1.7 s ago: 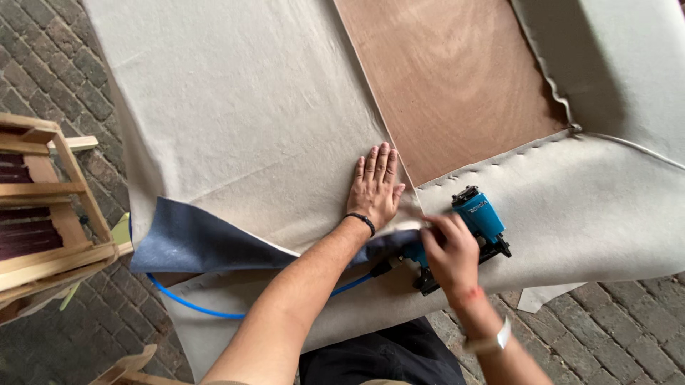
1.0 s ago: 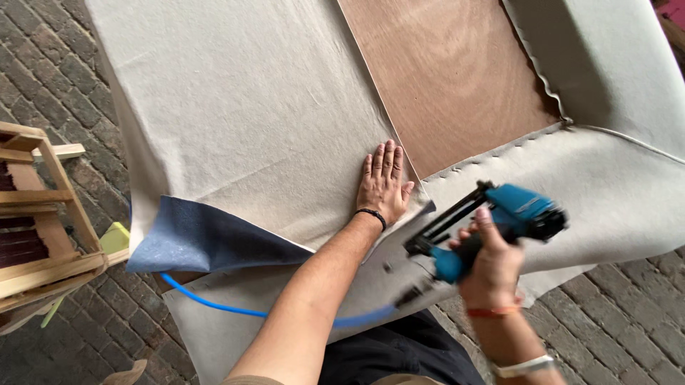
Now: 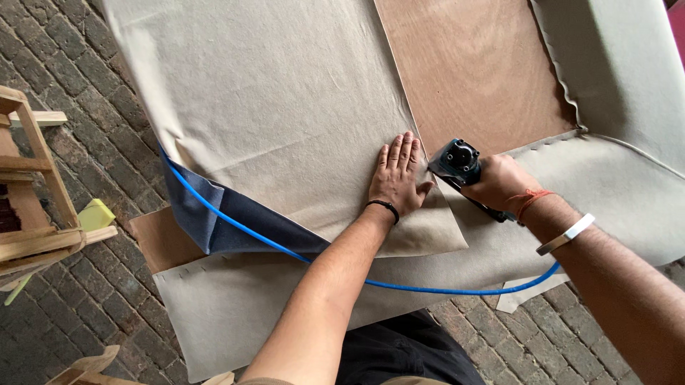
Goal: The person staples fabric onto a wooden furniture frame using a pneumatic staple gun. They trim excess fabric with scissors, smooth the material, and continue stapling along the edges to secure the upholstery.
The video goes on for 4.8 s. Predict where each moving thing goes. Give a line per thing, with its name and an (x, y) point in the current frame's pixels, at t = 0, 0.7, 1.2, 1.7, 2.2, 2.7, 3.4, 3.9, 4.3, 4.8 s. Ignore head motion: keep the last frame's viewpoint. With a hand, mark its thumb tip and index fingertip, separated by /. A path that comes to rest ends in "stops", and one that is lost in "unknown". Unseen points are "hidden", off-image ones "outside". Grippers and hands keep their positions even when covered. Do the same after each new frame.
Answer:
blue pneumatic staple gun: (462, 173) (460, 171) (361, 198) (352, 245) (352, 242) (361, 236) (272, 192) (298, 103) (265, 15) outside
beige fabric sheet with blue backing: (273, 123) (298, 121) (279, 104) (290, 138) (274, 153) (310, 14) (310, 14) (310, 14) (310, 14) (244, 25)
blue air hose: (385, 286) (369, 345) (166, 311) (75, 281) (77, 271) (136, 257) (18, 154) outside (79, 34) outside
left hand: (431, 181)/(413, 138) (330, 272)/(296, 258) (222, 295)/(211, 287) (214, 217)/(228, 169) (175, 265)/(186, 266) (182, 299)/(191, 285) (27, 165)/(27, 160) (57, 81)/(72, 85) outside outside
right hand: (465, 190)/(475, 182) (447, 179)/(458, 188) (357, 188)/(351, 188) (347, 238)/(348, 241) (350, 234)/(349, 235) (358, 229)/(359, 231) (269, 180)/(266, 185) (291, 87)/(290, 98) (258, 1)/(258, 11) outside

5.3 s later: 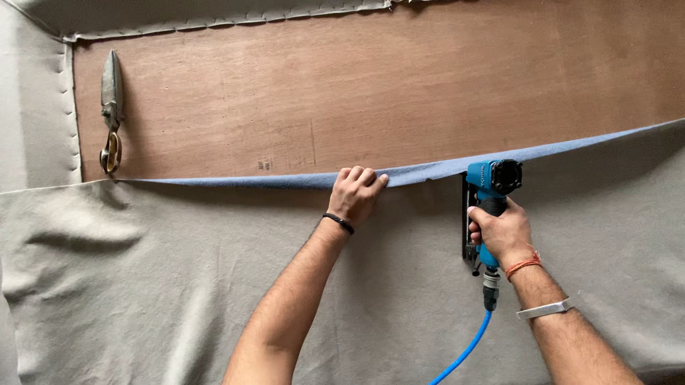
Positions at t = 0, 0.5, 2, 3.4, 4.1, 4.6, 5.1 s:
blue pneumatic staple gun: (488, 205) (482, 204) (634, 151) (248, 187) (153, 191) (107, 196) (319, 162)
beige fabric sheet with blue backing: (375, 278) (393, 263) (252, 287) stops
blue air hose: (467, 351) (463, 347) (568, 312) (395, 296) (356, 268) (338, 252) (350, 297)
left hand: (377, 183)/(386, 177) (406, 189)/(395, 154) (454, 164)/(433, 128) (232, 197)/(200, 175) (211, 195)/(178, 182) (205, 203)/(173, 193) (216, 202)/(178, 187)
right hand: (472, 209)/(475, 210) (463, 208)/(468, 212) (597, 158)/(594, 160) (278, 185)/(284, 186) (199, 189)/(208, 190) (161, 192)/(174, 192) (335, 152)/(349, 155)

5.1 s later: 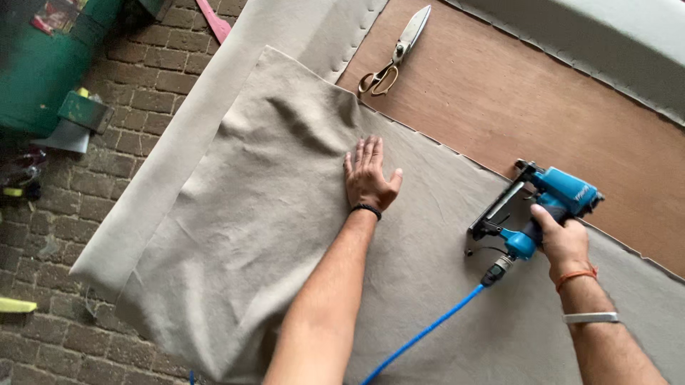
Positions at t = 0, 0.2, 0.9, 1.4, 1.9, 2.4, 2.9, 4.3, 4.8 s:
beige fabric sheet with blue backing: (396, 267) (396, 267) (396, 267) (312, 248) (317, 272) (305, 302) (277, 289) (287, 275) (297, 262)
blue air hose: (426, 332) outside stops
left hand: (396, 171)/(377, 138) (397, 195)/(387, 161) (249, 290)/(217, 270) (170, 269)/(161, 275) (169, 272)/(158, 272) (154, 301)/(180, 298) (169, 323)/(171, 295) (171, 295)/(167, 284) (232, 359)/(262, 335)
right hand: (533, 207)/(536, 216) (538, 266)/(557, 255) (396, 269)/(409, 236) (239, 238)/(259, 203) (164, 301)/(198, 268) (181, 302)/(197, 270) (216, 357)/(208, 343) (241, 344)/(243, 345) (239, 336)/(253, 334)

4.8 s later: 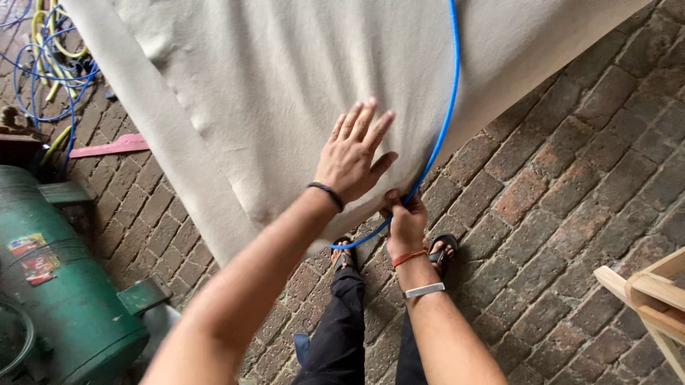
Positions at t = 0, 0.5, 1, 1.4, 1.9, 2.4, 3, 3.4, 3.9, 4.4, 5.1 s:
blue pneumatic staple gun: outside outside outside outside outside (459, 107) (412, 229) (409, 219) (414, 225) (413, 220) (395, 234)
beige fabric sheet with blue backing: (342, 91) (379, 40) outside outside (379, 18) (357, 84) (357, 105) (354, 107) (355, 104) (357, 105) (348, 112)
blue air hose: (444, 128) (444, 128) (444, 128) (394, 21) (422, 146) (423, 314) (423, 371) (433, 363) (439, 358) (437, 354) (425, 360)
left hand: (395, 161)/(387, 124) (391, 195)/(388, 148) (385, 191)/(391, 153) (389, 192)/(394, 159) (386, 197)/(393, 159) (380, 190)/(386, 149) (371, 179)/(394, 145) (377, 176)/(393, 144) (367, 180)/(409, 158) (371, 181)/(403, 154) (371, 178)/(386, 146)
right hand: (391, 192)/(397, 181) (394, 201)/(391, 186) (439, 15)/outside (402, 54)/(405, 46) outside (464, 93)/(462, 105) (428, 211)/(429, 235) (425, 201)/(419, 216) (432, 209)/(424, 222) (428, 201)/(429, 222) (409, 214)/(401, 228)

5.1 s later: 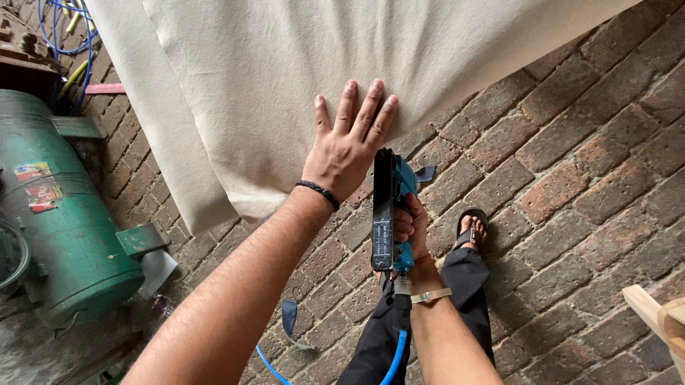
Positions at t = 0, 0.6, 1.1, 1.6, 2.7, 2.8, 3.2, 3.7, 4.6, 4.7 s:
blue pneumatic staple gun: (392, 210) (385, 220) (366, 226) (366, 222) (347, 200) (343, 199) (344, 194) (361, 211) (345, 230) (345, 231)
beige fabric sheet with blue backing: (359, 59) (360, 67) (353, 81) (355, 85) (353, 87) (352, 83) (347, 80) (363, 74) (354, 83) (354, 81)
blue air hose: (396, 359) (259, 328) (250, 354) (263, 346) (228, 357) (222, 360) (231, 342) outside (217, 380) (233, 365)
left hand: (370, 137)/(392, 96) (334, 152)/(326, 104) (320, 170)/(342, 128) (318, 165)/(345, 125) (307, 183)/(297, 184) (301, 195)/(295, 195) (314, 207)/(301, 197) (321, 167)/(326, 124) (314, 164)/(320, 128) (314, 164)/(321, 128)
right hand: (412, 189)/(399, 203) (407, 206)/(392, 216) (387, 208)/(382, 226) (386, 206)/(367, 212) (352, 186)/(342, 183) (344, 184)/(337, 186) (318, 184)/(322, 185) (345, 199)/(356, 199) (370, 214)/(345, 221) (371, 211)/(345, 220)

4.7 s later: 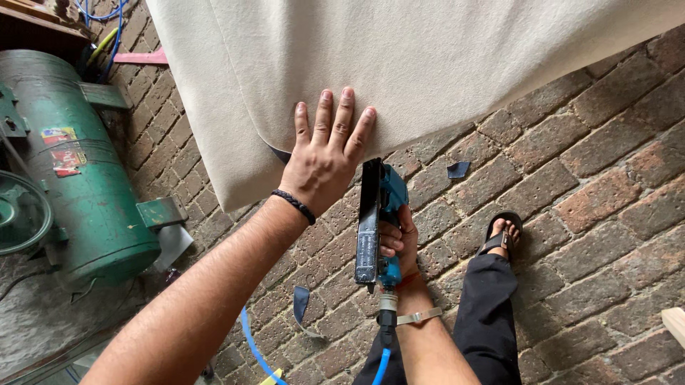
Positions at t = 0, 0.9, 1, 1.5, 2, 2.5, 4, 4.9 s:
blue pneumatic staple gun: (379, 221) (431, 232) (436, 234) (487, 219) outside outside hidden hidden
beige fabric sheet with blue backing: (407, 59) (439, 35) (438, 32) outside outside stops
blue air hose: (255, 351) (275, 338) (286, 338) (290, 349) (232, 372) outside hidden hidden
left hand: (357, 146)/(371, 106) (369, 166)/(367, 111) (361, 162)/(367, 112) (355, 162)/(398, 137) (511, 259)/(479, 148) (617, 214)/outside outside outside
right hand: (409, 203)/(381, 210) (461, 218)/(455, 244) (466, 221)/(467, 255) (520, 226)/(471, 203) (674, 131)/(622, 150) outside/(666, 61) unknown

